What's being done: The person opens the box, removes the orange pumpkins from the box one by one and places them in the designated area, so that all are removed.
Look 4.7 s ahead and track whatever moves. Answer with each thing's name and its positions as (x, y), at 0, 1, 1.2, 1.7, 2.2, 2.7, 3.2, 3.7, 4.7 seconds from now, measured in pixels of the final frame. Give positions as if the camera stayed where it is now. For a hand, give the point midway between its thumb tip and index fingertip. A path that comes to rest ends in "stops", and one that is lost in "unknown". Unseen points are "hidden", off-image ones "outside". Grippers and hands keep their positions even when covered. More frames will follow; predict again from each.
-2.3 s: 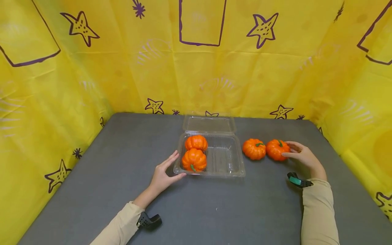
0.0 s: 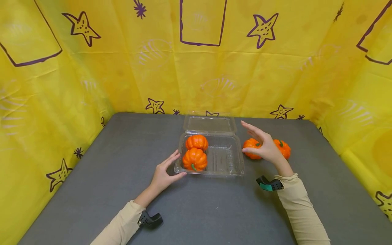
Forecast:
small orange pumpkin: (195, 160) (195, 160) (195, 160) (195, 160) (195, 160) (196, 158) (198, 156) (198, 158) (217, 156)
right hand: (242, 138) (205, 152) (200, 158) (198, 162) (198, 162) (200, 161) (203, 159) (205, 160) (223, 157)

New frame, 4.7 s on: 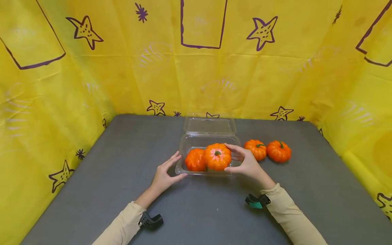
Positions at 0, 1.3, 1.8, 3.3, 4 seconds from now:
small orange pumpkin: (217, 157) (241, 160) (247, 160) (261, 170) (259, 170)
right hand: (223, 158) (246, 160) (253, 161) (267, 171) (264, 171)

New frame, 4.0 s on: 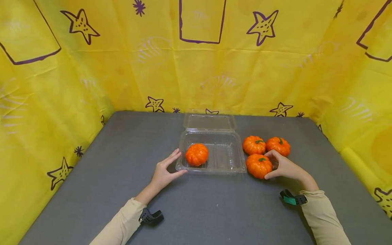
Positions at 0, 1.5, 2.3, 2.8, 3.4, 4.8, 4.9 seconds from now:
right hand: (264, 168) (258, 144) (211, 139) (199, 151) (198, 158) (198, 151) (197, 152)

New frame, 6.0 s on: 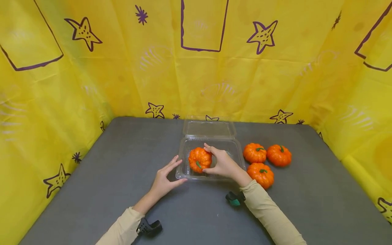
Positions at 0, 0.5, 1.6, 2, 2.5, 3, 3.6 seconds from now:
small orange pumpkin: (200, 160) (203, 159) (232, 154) (250, 157) (270, 158) (285, 165) (289, 171)
right hand: (201, 161) (204, 158) (236, 153) (255, 155) (278, 158) (292, 163) (297, 171)

